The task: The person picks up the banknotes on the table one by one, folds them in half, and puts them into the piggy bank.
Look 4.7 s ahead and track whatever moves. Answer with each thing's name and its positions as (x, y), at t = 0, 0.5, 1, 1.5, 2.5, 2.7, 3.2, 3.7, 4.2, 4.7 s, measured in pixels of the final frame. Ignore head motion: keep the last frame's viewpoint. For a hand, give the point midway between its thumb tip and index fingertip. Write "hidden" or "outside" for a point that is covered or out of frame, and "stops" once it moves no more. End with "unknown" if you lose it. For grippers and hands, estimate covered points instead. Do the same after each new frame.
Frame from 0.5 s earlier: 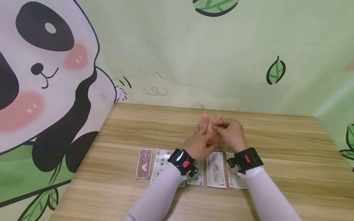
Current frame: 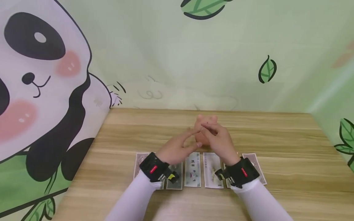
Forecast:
brown banknote: (139, 161) (139, 161) (139, 161) (144, 168) (144, 171) (144, 171) (160, 157) (199, 140) (212, 136) (212, 137)
left hand: (198, 134) (157, 146) (138, 153) (135, 155) (136, 158) (136, 158) (148, 147) (186, 133) (199, 132) (200, 136)
right hand: (197, 126) (166, 145) (153, 153) (150, 155) (151, 156) (152, 156) (168, 149) (199, 138) (211, 135) (211, 135)

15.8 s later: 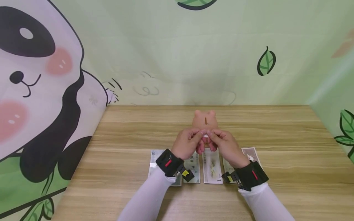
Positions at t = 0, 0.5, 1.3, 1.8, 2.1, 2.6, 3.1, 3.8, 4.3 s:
brown banknote: (206, 136) (206, 136) (207, 136) (220, 126) (223, 126) (218, 125) (211, 119) stops
left hand: (202, 135) (203, 136) (201, 136) (200, 127) (206, 131) stops
right hand: (204, 135) (204, 135) (206, 135) (216, 124) (217, 123) (214, 121) (207, 115) (199, 116) (203, 115)

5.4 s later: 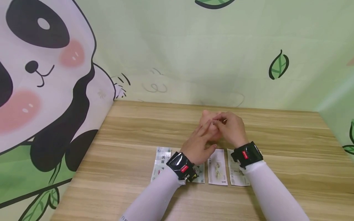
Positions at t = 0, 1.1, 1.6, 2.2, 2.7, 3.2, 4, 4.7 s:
brown banknote: hidden (258, 163) (258, 163) (258, 163) (258, 163) (258, 163) (256, 163) (250, 155)
right hand: (210, 119) (210, 125) (215, 129) (231, 135) (252, 147) (259, 153) (259, 154) (253, 149)

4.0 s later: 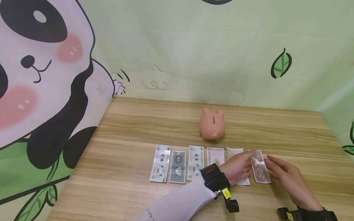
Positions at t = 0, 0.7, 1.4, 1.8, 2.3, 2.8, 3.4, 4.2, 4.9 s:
brown banknote: (260, 167) (255, 160) (224, 127) (226, 126) (229, 127) (228, 127) (228, 133) (230, 127) (228, 129)
left hand: (246, 148) (240, 148) (211, 123) (207, 123) stops
right hand: (258, 154) (253, 149) (223, 125) (216, 125) (216, 127) (217, 127) (217, 128) (218, 123) (215, 129)

